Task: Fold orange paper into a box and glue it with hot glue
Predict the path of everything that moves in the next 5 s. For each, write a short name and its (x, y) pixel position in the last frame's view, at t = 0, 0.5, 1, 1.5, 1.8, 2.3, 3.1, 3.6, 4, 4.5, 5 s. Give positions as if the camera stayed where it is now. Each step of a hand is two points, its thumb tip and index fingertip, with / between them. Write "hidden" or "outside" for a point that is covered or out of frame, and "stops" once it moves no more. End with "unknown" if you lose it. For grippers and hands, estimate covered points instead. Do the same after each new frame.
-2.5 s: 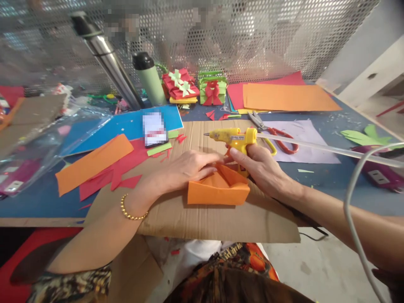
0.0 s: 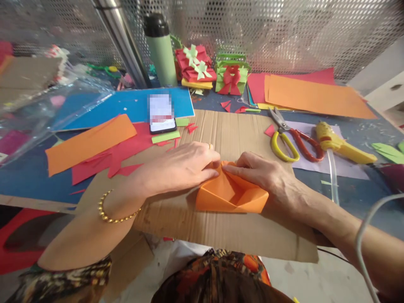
left hand: (214, 170)/(211, 176) (214, 171)/(208, 175) (214, 171)/(210, 175) (213, 171)/(210, 175) (214, 173)/(208, 177) (222, 176)/(215, 176) (216, 171)/(214, 180) (214, 170)/(214, 177) (214, 175)/(212, 183) (214, 170)/(212, 180) (214, 168)/(210, 174)
right hand: (245, 184)/(228, 183) (241, 180)/(223, 182) (235, 185)/(220, 178) (231, 184)/(220, 174) (239, 183)/(226, 180) (242, 182)/(226, 180) (232, 179)/(226, 174) (232, 180)/(228, 175) (236, 176)/(230, 175) (236, 178)/(223, 172) (234, 180)/(220, 173)

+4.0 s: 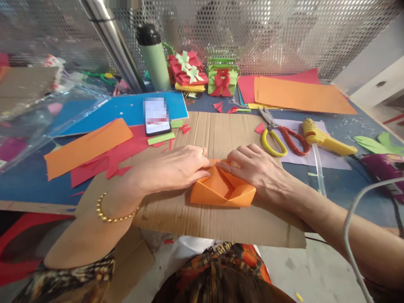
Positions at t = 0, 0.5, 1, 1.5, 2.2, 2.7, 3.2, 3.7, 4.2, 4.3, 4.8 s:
folded orange paper box: (222, 187) (222, 186) (221, 186) (222, 187) (222, 188) (224, 188) (228, 198) (236, 188) (234, 176) (234, 177) (232, 169)
left hand: (207, 172)/(206, 180) (207, 167)/(206, 177) (207, 165)/(204, 171) (214, 168)/(210, 175) (216, 163)/(209, 168) (215, 166)/(207, 165) (225, 162)/(221, 168) (240, 141)/(222, 158) (239, 158)/(233, 158) (239, 156)/(232, 156) (240, 157)/(227, 151)
right hand: (228, 172)/(223, 172) (229, 174)/(217, 169) (227, 175)/(214, 170) (232, 174)/(221, 174) (228, 166)/(229, 170) (224, 169)/(228, 166) (222, 173)/(226, 173) (230, 169)/(233, 167) (233, 155)/(241, 161) (239, 148)/(245, 158) (238, 152)/(247, 159)

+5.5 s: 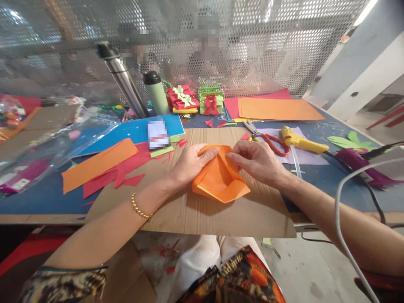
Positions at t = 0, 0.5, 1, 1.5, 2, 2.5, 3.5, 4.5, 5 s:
folded orange paper box: (220, 175) (217, 170) (219, 176) (218, 177) (218, 175) (219, 168) (221, 167) (220, 165) (224, 166)
left hand: (225, 149)/(216, 158) (220, 150)/(210, 159) (224, 158)/(213, 164) (223, 158)/(216, 162) (220, 161)/(220, 151) (217, 155)/(216, 154) (210, 153)/(215, 146) (211, 149)/(214, 144) (212, 150)/(217, 144)
right hand: (229, 155)/(237, 164) (232, 143)/(236, 160) (225, 160)/(230, 164) (223, 161)/(227, 162) (225, 159)/(230, 162) (228, 156)/(233, 158) (228, 154)/(231, 155) (228, 152)/(228, 149) (229, 151)/(240, 162)

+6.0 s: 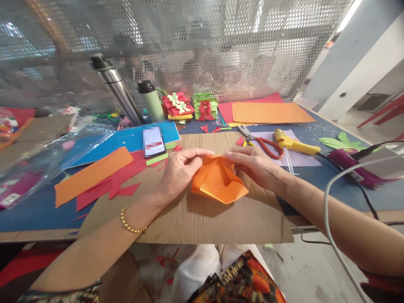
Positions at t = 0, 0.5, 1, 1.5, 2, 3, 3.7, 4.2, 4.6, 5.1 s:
folded orange paper box: (220, 179) (218, 180) (216, 180) (214, 182) (212, 182) (214, 194) (216, 197) (219, 201) stops
left hand: (203, 160)/(214, 156) (201, 161)/(214, 159) (201, 162)/(204, 168) (214, 158)/(208, 156) (208, 155)/(209, 159) (219, 168)/(207, 177) (218, 169)/(209, 180) (221, 177)/(204, 183) (227, 180)/(203, 184) (225, 180)/(199, 185)
right hand: (221, 153)/(231, 165) (221, 161)/(224, 165) (222, 162)/(224, 164) (221, 163)/(222, 168) (219, 159)/(225, 168) (221, 173)/(229, 177) (215, 170)/(228, 179) (219, 176)/(228, 183) (215, 176)/(225, 184) (216, 175)/(224, 182)

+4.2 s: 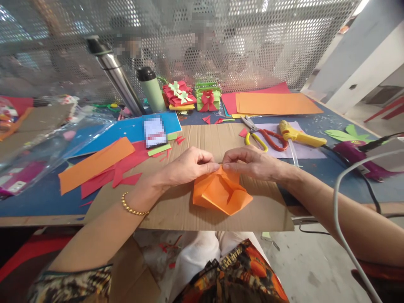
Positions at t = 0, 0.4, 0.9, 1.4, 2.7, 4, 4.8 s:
folded orange paper box: (221, 190) (223, 191) (223, 190) (221, 184) (219, 174) stops
left hand: (223, 167)/(206, 173) (230, 169)/(205, 173) (228, 169)/(202, 174) (227, 162)/(203, 171) (222, 151)/(207, 161) (212, 168)/(220, 155) (213, 166)/(218, 159)
right hand: (222, 166)/(230, 173) (217, 166)/(227, 174) (219, 165)/(227, 173) (217, 162)/(232, 169) (225, 165)/(212, 150) (226, 168)/(212, 154) (226, 169)/(210, 156)

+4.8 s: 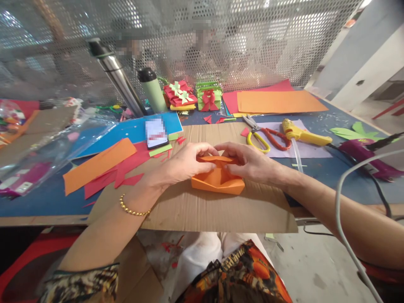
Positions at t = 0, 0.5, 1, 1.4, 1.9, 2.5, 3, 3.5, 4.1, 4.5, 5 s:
folded orange paper box: (218, 176) (218, 177) (219, 178) (220, 176) (219, 174) (219, 176) (218, 177) (220, 173) (226, 157) (228, 160) (232, 160)
left hand: (214, 166)/(219, 159) (208, 165)/(219, 159) (209, 165)/(221, 160) (209, 164)/(221, 159) (208, 162)/(220, 154) (205, 171)/(221, 154) (204, 172)/(220, 153) (212, 146)/(215, 146) (205, 153)/(204, 159) (207, 154)/(200, 167) (212, 165)/(213, 167)
right hand: (227, 169)/(211, 156) (227, 170)/(210, 155) (218, 171)/(211, 159) (223, 167)/(212, 158) (224, 166)/(220, 161) (224, 167)/(218, 157) (224, 168)/(216, 155) (224, 165)/(218, 151) (233, 145)/(230, 132) (230, 147)/(227, 137) (233, 144)/(233, 133)

